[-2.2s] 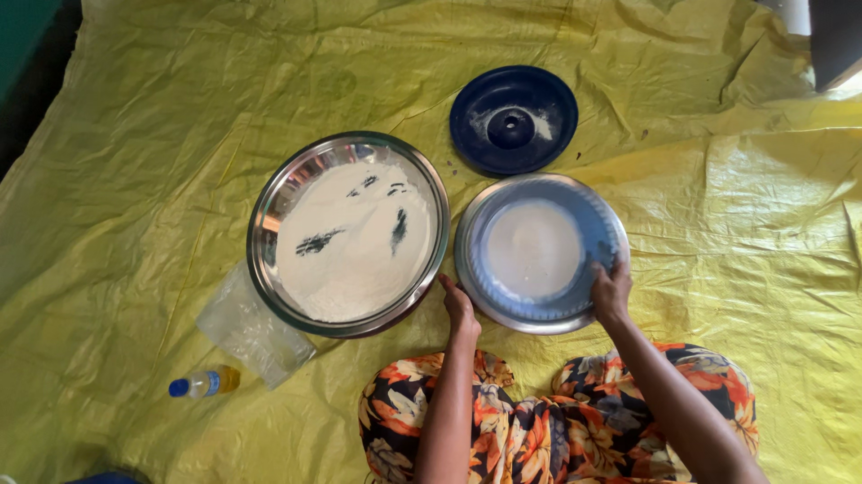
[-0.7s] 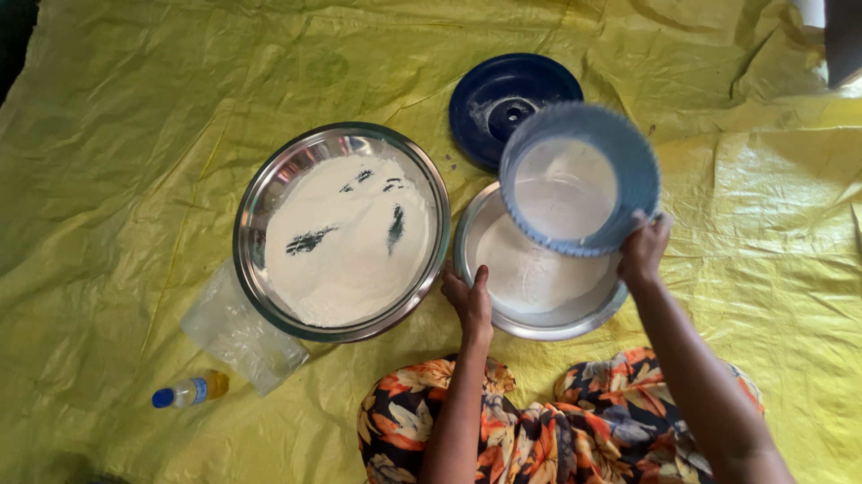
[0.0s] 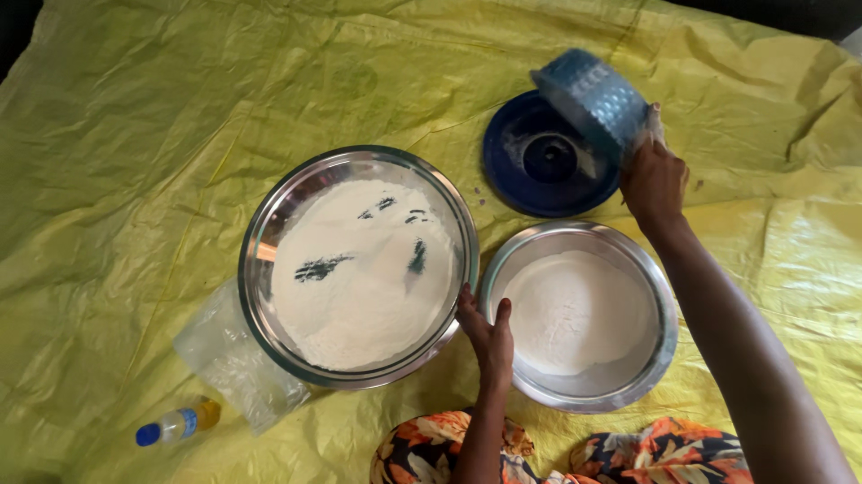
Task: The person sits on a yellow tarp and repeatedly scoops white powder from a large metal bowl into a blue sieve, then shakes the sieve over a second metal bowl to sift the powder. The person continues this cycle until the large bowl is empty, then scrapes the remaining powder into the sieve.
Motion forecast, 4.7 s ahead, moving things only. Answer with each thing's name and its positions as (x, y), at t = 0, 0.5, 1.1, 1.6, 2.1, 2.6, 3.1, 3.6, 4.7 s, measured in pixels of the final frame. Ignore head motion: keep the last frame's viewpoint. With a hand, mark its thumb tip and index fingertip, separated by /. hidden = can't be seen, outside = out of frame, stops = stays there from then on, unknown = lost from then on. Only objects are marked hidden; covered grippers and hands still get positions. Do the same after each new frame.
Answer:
blue plastic sieve: (593, 104) (579, 78) (589, 112) (613, 61) (591, 114) (691, 220) (686, 271) (661, 277) (739, 287)
left hand: (508, 300)/(465, 285) (508, 300)/(468, 284) (509, 297)/(467, 283) (511, 299)/(469, 286) (516, 300)/(474, 284) (518, 307)/(498, 290) (541, 330)/(495, 292) (488, 397)/(484, 355) outside/(433, 481)
right hand: (626, 161)/(644, 127) (627, 125)/(633, 117) (639, 143)/(640, 115) (652, 130)/(657, 137) (629, 165)/(637, 158) (705, 297)/(711, 294) (688, 346)/(694, 346) (674, 349)/(684, 353) (759, 353)/(763, 353)

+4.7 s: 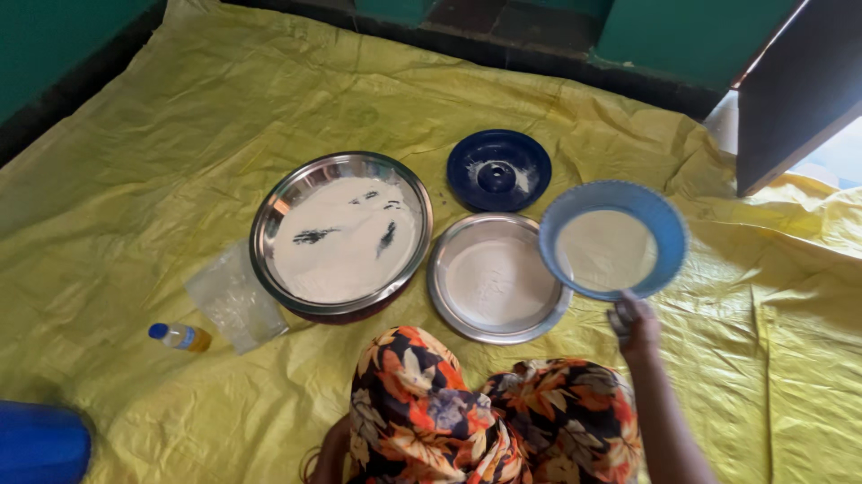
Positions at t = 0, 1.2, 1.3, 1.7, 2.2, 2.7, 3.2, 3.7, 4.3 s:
blue plastic sieve: (612, 242) (519, 122) (507, 128) (480, 152) (534, 110) (579, 180) (614, 231) (608, 226) (488, 193)
left hand: (374, 400)/(378, 404) (399, 217)/(396, 212) (397, 215)/(394, 210) (400, 214)/(396, 208) (397, 214)/(394, 209) (401, 217)/(397, 211) (414, 240)/(410, 232) (403, 247)/(394, 239) (302, 271)/(271, 299)
right hand: (626, 289)/(631, 292) (521, 160)/(546, 137) (510, 167)/(522, 132) (487, 190)/(477, 152) (538, 146)/(558, 139) (618, 225)/(603, 213) (640, 272)/(615, 272) (625, 273)/(599, 268) (519, 233)/(514, 236)

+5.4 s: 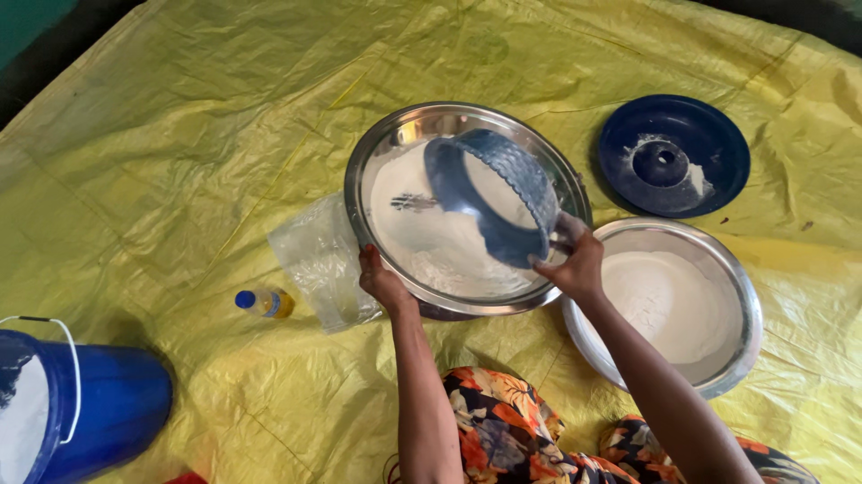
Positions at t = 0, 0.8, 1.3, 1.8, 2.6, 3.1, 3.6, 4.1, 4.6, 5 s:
blue plastic sieve: (492, 198) (474, 194) (474, 208) (482, 198) (475, 220) (484, 215) (507, 214) (659, 293) (668, 292) (657, 287)
left hand: (371, 245)/(373, 237) (374, 240)/(367, 228) (369, 247)/(364, 235) (361, 250)/(365, 243) (373, 256)/(354, 299) (379, 247)/(385, 229) (377, 253)/(378, 246) (593, 314)/(571, 291) (567, 294)/(574, 291) (596, 305)/(593, 297)
right hand: (530, 257)/(552, 215) (511, 265)/(519, 247) (510, 272)/(516, 244) (532, 238)/(536, 227) (520, 253)/(503, 249) (524, 251)/(502, 246) (551, 261)/(550, 250) (693, 352)/(711, 333) (700, 354)/(710, 340) (696, 344)/(707, 323)

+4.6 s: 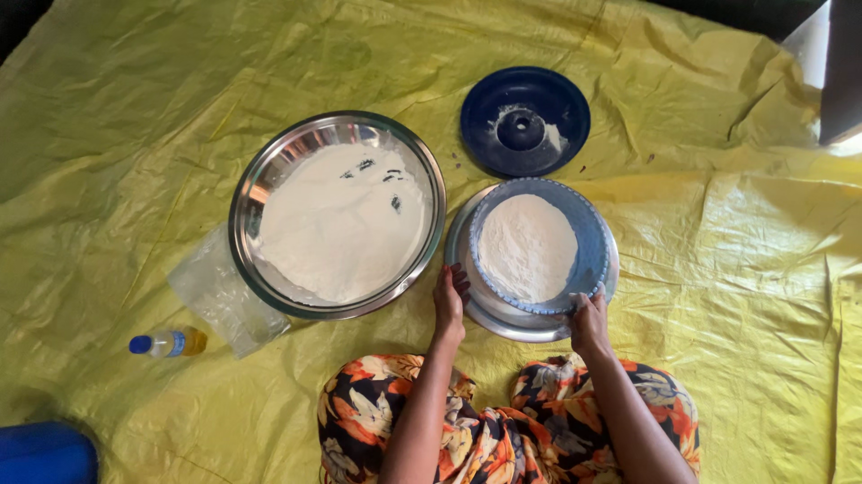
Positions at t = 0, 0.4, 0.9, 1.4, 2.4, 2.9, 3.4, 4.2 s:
blue plastic sieve: (539, 246) (524, 243) (541, 260) (564, 237) (531, 243) (523, 248) stops
left hand: (447, 268)/(459, 264) (472, 272)/(471, 265) (473, 264)/(471, 271) (456, 273)/(464, 281) (430, 283)/(470, 284) (427, 287)/(454, 289) (424, 281)/(454, 279) (436, 236)/(427, 223)
right hand: (574, 296)/(580, 281) (567, 288)/(576, 267) (600, 260)/(598, 253) (624, 258)/(639, 240) (599, 253)/(612, 230) (591, 255)/(600, 233) stops

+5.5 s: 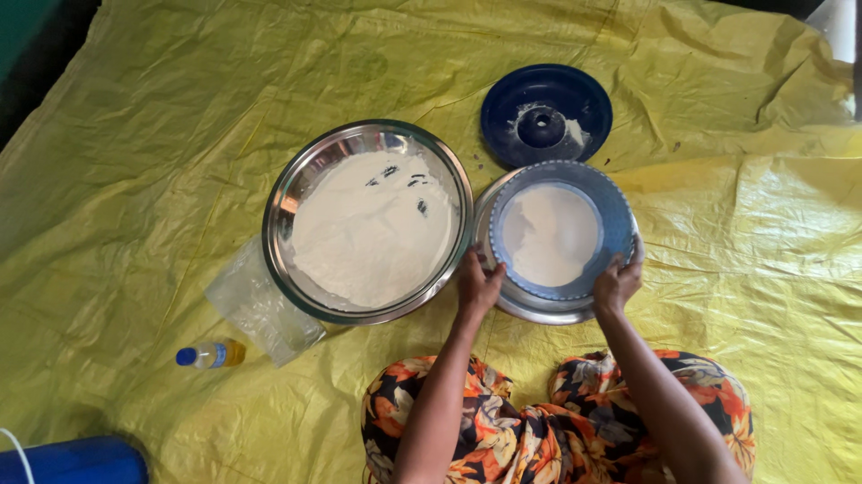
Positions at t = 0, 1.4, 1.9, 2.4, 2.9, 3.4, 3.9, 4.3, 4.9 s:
left hand: (506, 264)/(478, 244) (471, 240)/(452, 250) (469, 240)/(453, 247) (478, 243)/(462, 245) (472, 242)/(467, 243) (468, 243)/(464, 242) (465, 244)/(464, 242) (454, 240)/(472, 252) (451, 239)/(463, 243)
right hand: (622, 254)/(641, 235) (617, 260)/(626, 244) (613, 257)/(625, 244) (604, 262)/(612, 256) (600, 267)/(624, 249) (619, 252)/(633, 235) (620, 257)/(632, 241) (611, 261)/(625, 245) (607, 267)/(627, 249)

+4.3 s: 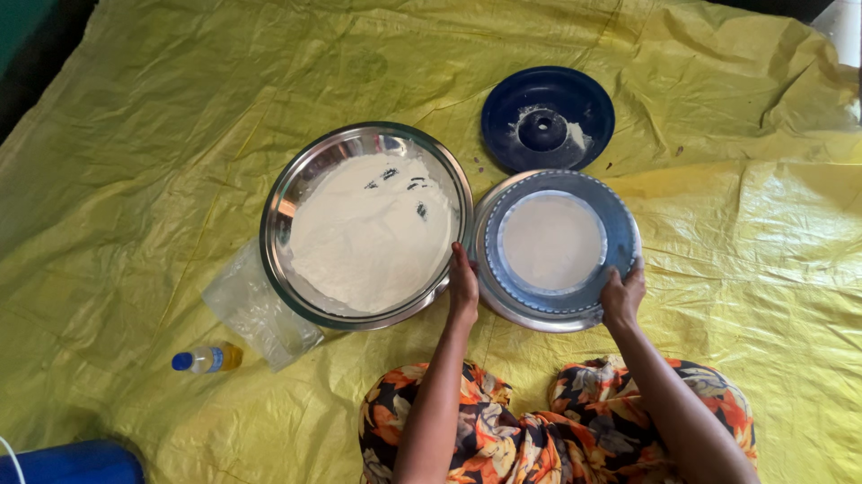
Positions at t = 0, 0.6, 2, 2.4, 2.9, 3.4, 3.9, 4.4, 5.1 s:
blue plastic sieve: (559, 242) (558, 241) (561, 79) (602, 79) (666, 204) (651, 239) (633, 250) (587, 208) (444, 148)
left hand: (453, 246)/(471, 257) (450, 245)/(462, 248) (410, 240)/(426, 226) (407, 240)/(424, 225) (416, 244)/(430, 232) (423, 259)/(433, 262) (342, 280)/(318, 309) (351, 304)/(350, 310) (349, 308)/(308, 294)
right hand: (611, 268)/(625, 252) (608, 274)/(628, 255) (577, 98)/(572, 73) (637, 92)/(637, 66) (705, 257)/(720, 242) (663, 290)/(669, 290) (659, 296)/(673, 285) (624, 256)/(643, 239) (482, 168)/(495, 141)

